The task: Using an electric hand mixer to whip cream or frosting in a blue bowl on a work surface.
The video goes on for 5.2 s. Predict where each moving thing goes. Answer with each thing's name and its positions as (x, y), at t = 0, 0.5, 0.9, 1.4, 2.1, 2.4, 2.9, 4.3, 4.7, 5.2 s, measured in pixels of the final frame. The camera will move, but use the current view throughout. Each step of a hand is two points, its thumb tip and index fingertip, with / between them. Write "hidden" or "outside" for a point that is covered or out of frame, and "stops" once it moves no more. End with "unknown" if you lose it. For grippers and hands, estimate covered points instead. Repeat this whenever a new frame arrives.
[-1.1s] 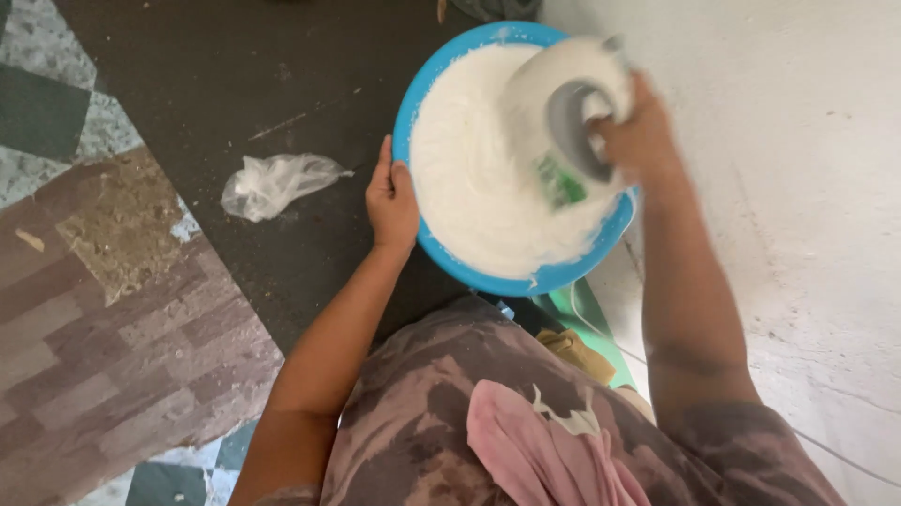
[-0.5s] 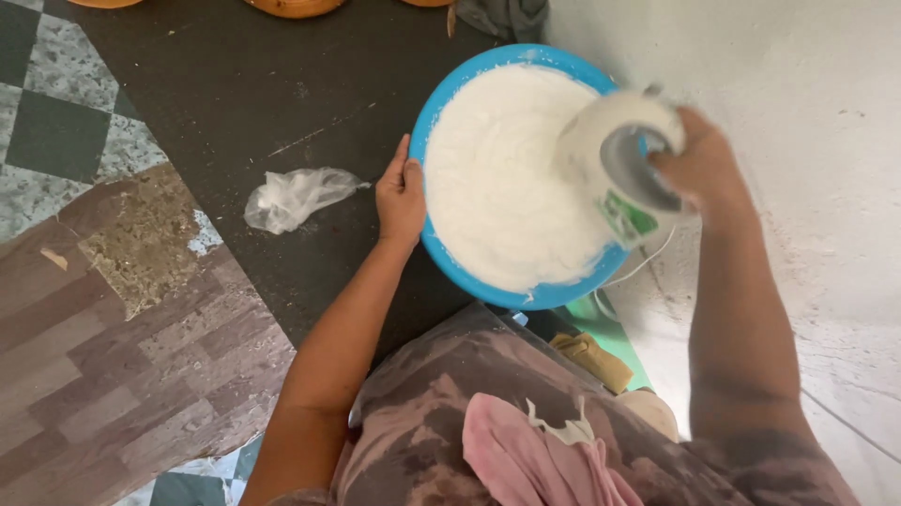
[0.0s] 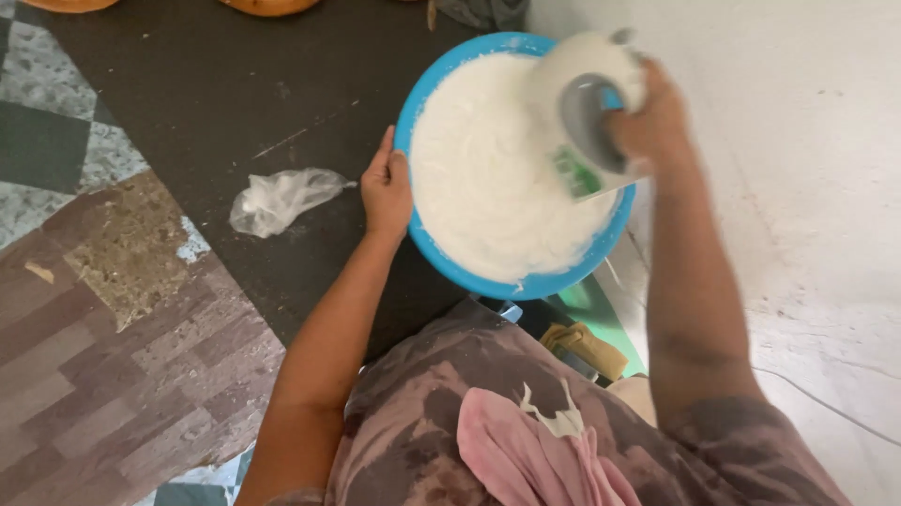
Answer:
white and grey electric hand mixer: (586, 112) (554, 152) (597, 113) (534, 223) (530, 181) (610, 137) (638, 143) (512, 129) (584, 256) (624, 156)
left hand: (399, 165)/(392, 139) (395, 154)/(387, 131) (397, 156)/(390, 132) (398, 161)/(394, 134) (400, 157)/(396, 131) (402, 149)/(396, 126) (396, 157)/(362, 145) (402, 197)/(395, 169) (400, 157)/(402, 137) (430, 252)/(427, 238)
right hand: (610, 123)/(620, 75) (598, 150)/(601, 109) (632, 108)/(638, 54) (563, 226)/(561, 162) (571, 174)/(568, 121) (638, 135)/(648, 84) (664, 143)/(679, 98) (547, 138)/(556, 67) (615, 261)/(623, 203) (648, 170)/(682, 112)

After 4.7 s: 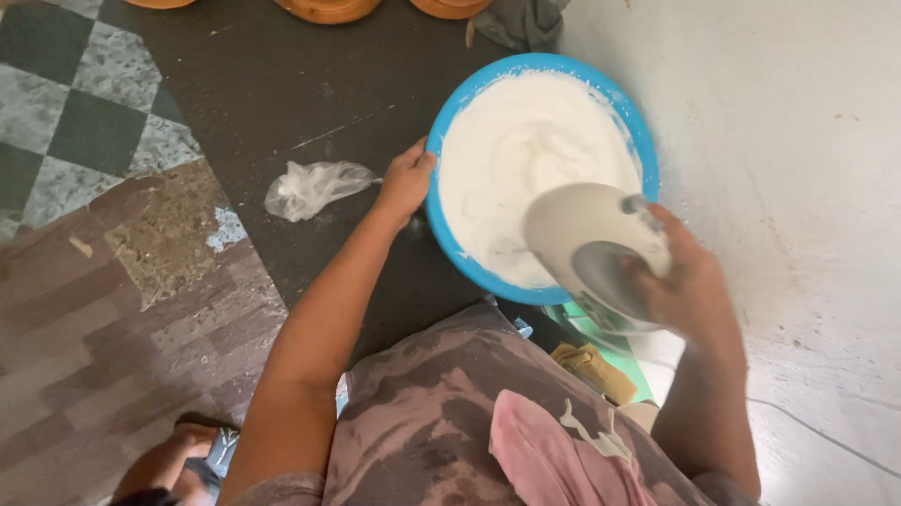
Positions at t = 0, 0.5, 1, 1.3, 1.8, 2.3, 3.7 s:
white and grey electric hand mixer: (597, 253) (643, 163) (694, 171) (623, 109) (534, 222) (670, 220) (673, 191)
blue bowl of whipped cream: (541, 179) (537, 176) (538, 172) (539, 164) (535, 166) (531, 176) (533, 162)
left hand: (430, 153)/(433, 136) (449, 244)/(446, 233) (424, 179)/(410, 165) (408, 157)/(397, 147) (435, 231)/(427, 216) (414, 190)/(391, 176) (427, 198)/(409, 182)
right hand: (628, 259)/(639, 204) (665, 178)/(702, 125) (725, 169)/(746, 122) (641, 116)/(672, 57) (553, 242)/(570, 178) (695, 229)/(725, 183) (712, 189)/(715, 139)

